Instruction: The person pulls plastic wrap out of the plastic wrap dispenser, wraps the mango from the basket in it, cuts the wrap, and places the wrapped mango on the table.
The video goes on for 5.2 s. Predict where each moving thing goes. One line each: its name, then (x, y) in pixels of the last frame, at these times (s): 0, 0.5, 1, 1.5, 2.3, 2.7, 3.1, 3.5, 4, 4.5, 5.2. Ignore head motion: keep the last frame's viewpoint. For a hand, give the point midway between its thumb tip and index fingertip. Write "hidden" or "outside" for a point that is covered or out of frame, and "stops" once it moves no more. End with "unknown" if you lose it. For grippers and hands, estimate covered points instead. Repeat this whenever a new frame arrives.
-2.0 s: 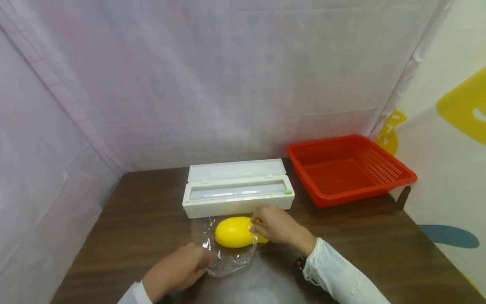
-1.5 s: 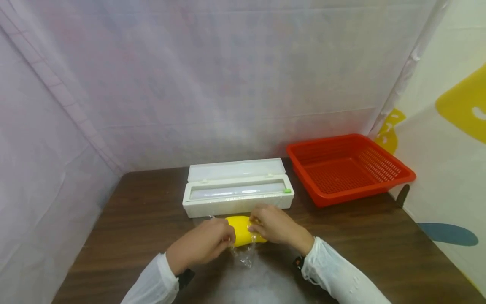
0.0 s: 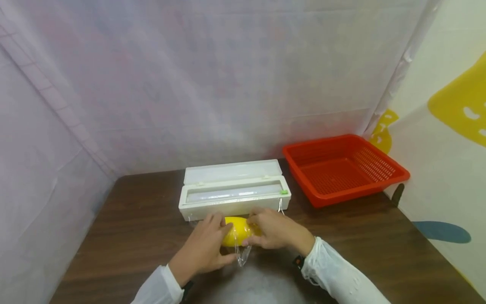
yellow mango: (238, 231) (239, 231) (237, 231) (238, 229) (238, 230) (239, 229) (239, 229) (239, 229) (239, 226) (238, 223) (237, 220)
sheet of clear plastic wrap: (238, 236) (240, 233) (237, 231) (238, 229) (238, 228) (239, 228) (239, 228) (239, 227) (239, 225) (238, 221) (237, 218)
left hand: (233, 239) (232, 237) (232, 233) (232, 229) (232, 225) (233, 231) (233, 230) (233, 233) (227, 228) (228, 224) (226, 216)
right hand: (243, 234) (246, 242) (245, 234) (246, 238) (246, 232) (246, 230) (248, 232) (249, 229) (250, 230) (249, 229) (248, 223)

